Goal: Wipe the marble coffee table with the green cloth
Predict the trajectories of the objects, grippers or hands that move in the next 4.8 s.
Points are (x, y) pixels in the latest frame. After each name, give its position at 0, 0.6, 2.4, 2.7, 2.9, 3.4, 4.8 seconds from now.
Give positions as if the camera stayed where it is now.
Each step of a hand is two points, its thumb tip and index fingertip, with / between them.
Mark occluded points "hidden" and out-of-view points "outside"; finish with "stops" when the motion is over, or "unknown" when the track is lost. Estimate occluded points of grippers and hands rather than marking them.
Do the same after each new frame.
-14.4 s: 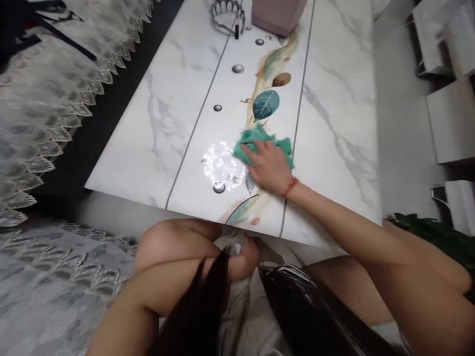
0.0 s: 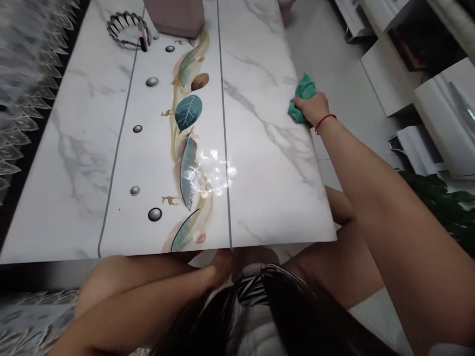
green cloth: (302, 100) (321, 174) (297, 124) (291, 95) (289, 82) (289, 125) (265, 128)
right hand: (294, 103)/(306, 106) (309, 176)/(315, 178) (290, 130)/(294, 116) unknown

